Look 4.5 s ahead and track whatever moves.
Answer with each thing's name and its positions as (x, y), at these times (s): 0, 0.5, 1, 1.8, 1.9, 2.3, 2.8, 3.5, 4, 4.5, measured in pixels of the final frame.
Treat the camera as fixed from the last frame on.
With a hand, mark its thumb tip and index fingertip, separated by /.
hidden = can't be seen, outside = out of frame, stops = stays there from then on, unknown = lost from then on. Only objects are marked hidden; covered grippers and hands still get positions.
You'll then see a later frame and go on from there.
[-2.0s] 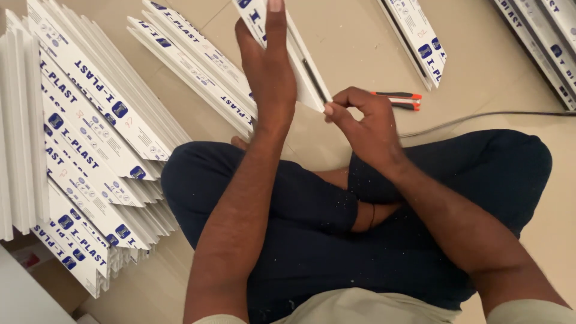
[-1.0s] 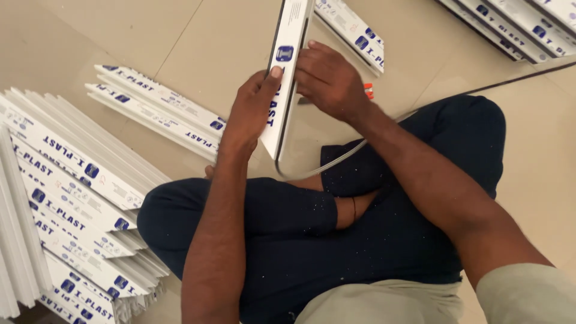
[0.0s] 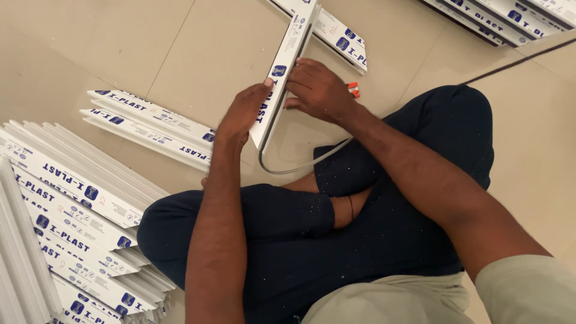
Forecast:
white I-PLAST PVC profile: (284, 65) (275, 65) (290, 70) (316, 52) (316, 52) (313, 54) (290, 58) (320, 38) stops
orange and black utility knife: (352, 90) (352, 90) (352, 90) (352, 90) (352, 90) (352, 90) (308, 105) (240, 120) (234, 120) (282, 117)
long dark grey sealing strip: (311, 163) (301, 164) (303, 165) (313, 146) (313, 146) (310, 147) (299, 116) (304, 114) (296, 115) (314, 126)
left hand: (269, 81)/(277, 90) (263, 81)/(269, 88) (270, 85)/(276, 90) (272, 112)/(271, 106) (272, 114)/(272, 106) (272, 117)/(271, 111) (265, 100)/(252, 95) (265, 97)/(265, 98) (261, 95)/(262, 95) (271, 78)/(255, 73)
right hand: (283, 106)/(282, 83) (356, 55)/(359, 42) (334, 51)/(342, 20) (324, 54)/(307, 45) (322, 55)/(306, 47) (322, 61)/(304, 51) (329, 100)/(329, 82) (290, 97)/(275, 86) (281, 94)/(270, 91) (321, 94)/(308, 91)

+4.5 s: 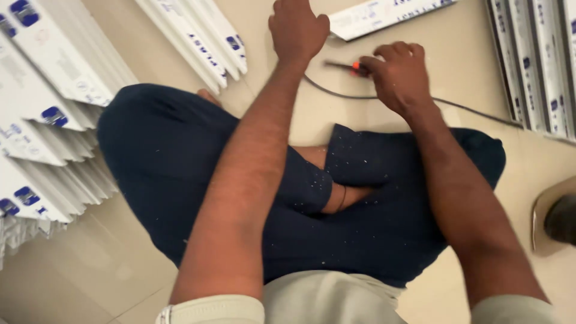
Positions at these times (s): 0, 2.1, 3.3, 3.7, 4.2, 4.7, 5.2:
white I-PLAST PVC profile: (387, 13) outside outside outside outside (330, 3) outside
orange and black utility knife: (362, 67) (398, 55) stops
long dark grey sealing strip: (347, 96) (392, 91) (428, 117) (429, 118) (433, 118) (432, 111) (439, 103)
left hand: (322, 19)/(307, 2) outside outside outside outside outside outside
right hand: (373, 68)/(364, 57) (293, 61)/(302, 39) (371, 57)/(375, 63) (369, 59)/(373, 65) (369, 52)/(374, 56) (353, 57)/(349, 66) (352, 71)/(362, 45)

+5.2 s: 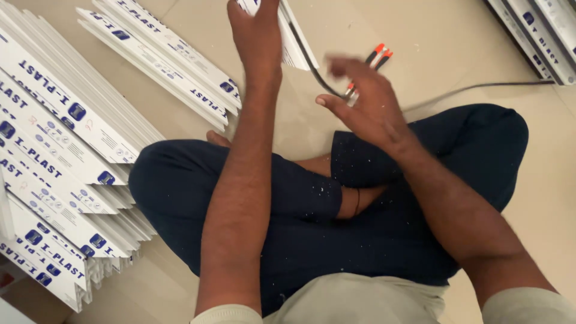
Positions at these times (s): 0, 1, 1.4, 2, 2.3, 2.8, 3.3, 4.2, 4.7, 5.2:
white I-PLAST PVC profile: (288, 22) (351, 12) (355, 19) (364, 31) (373, 31) (344, 18) (329, 22) (329, 22) (329, 22) (380, 19)
orange and black utility knife: (372, 65) (372, 65) (372, 65) (372, 65) (372, 65) (365, 75) (328, 55) (296, 52) (326, 81) (338, 76)
long dark grey sealing strip: (419, 105) (357, 141) (356, 148) (344, 142) (332, 135) (336, 94) (327, 81) (311, 80) (333, 112) (333, 112)
left hand: outside (339, 20)/(328, 36) (340, 28)/(328, 43) (323, 44)/(323, 39) (319, 83)/(315, 51) (305, 47)/(297, 49) (274, 57)/(272, 52) (273, 45)/(275, 48) (290, 38)/(270, 26) (300, 56)/(313, 26)
right hand: (318, 93)/(326, 66) (332, 73)/(340, 52) (326, 82)/(350, 38) (350, 55)/(343, 34) (366, 43)/(358, 25) (379, 64)/(366, 54) (337, 60)/(342, 41) (309, 58)/(307, 47) (334, 82)/(329, 61) (339, 52)/(338, 47)

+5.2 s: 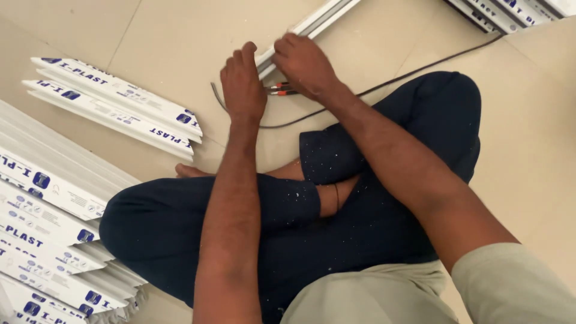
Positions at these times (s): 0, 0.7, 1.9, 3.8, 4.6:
white I-PLAST PVC profile: (311, 29) (301, 36) (286, 30) outside outside
left hand: (252, 79)/(254, 51) (262, 80)/(249, 39) (273, 51)/(271, 44) (248, 46)/(217, 21) (250, 47)/(224, 24)
right hand: (283, 68)/(281, 63) (284, 70)/(293, 56) (289, 54)/(313, 18) outside outside

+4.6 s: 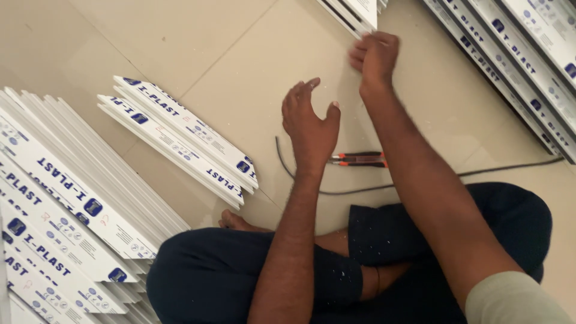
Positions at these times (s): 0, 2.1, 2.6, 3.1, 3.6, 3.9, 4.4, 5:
white I-PLAST PVC profile: (189, 126) (189, 126) (189, 126) (189, 126) (189, 126) (189, 126) (166, 120) (213, 69)
long dark grey sealing strip: (356, 191) (356, 191) (356, 191) (356, 191) (356, 191) (377, 189) (377, 187) (397, 215)
left hand: (336, 107)/(317, 80) (336, 96)/(318, 73) (331, 99)/(315, 75) (329, 98)/(313, 75) (327, 80)/(308, 58) (295, 88)/(266, 68) (249, 134)/(209, 114) (251, 130)/(224, 126)

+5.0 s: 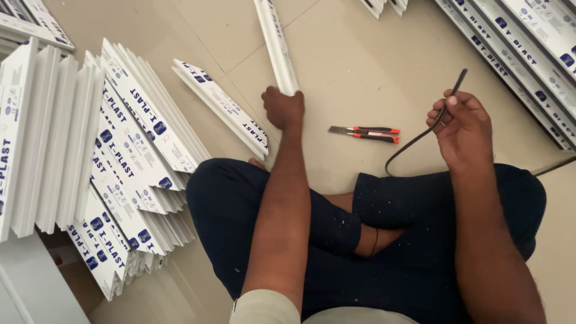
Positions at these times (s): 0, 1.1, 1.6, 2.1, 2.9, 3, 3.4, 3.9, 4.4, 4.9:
white I-PLAST PVC profile: (276, 43) (305, 27) (321, 35) (331, 51) (330, 57) (330, 57) (334, 60) (336, 55) (372, 68) (391, 77)
long dark grey sealing strip: (409, 144) (368, 110) (376, 104) (374, 102) (377, 108) (377, 108) (374, 100) (372, 113) (362, 148) (403, 147)
left hand: (297, 96)/(276, 91) (338, 54)/(310, 46) (347, 55)/(313, 45) (353, 59)/(318, 49) (348, 61)/(317, 52) (349, 61)/(317, 52) (353, 64)/(317, 50) (354, 54)/(320, 45) (369, 69)/(355, 74) (385, 86)/(373, 83)
right hand: (450, 98)/(446, 94) (364, 126)/(368, 129) (373, 118)/(376, 121) (372, 115)/(376, 120) (377, 120)/(381, 125) (376, 120)/(381, 124) (373, 115)/(381, 112) (366, 127)/(363, 130) (362, 139)/(356, 120) (379, 114)/(389, 99)

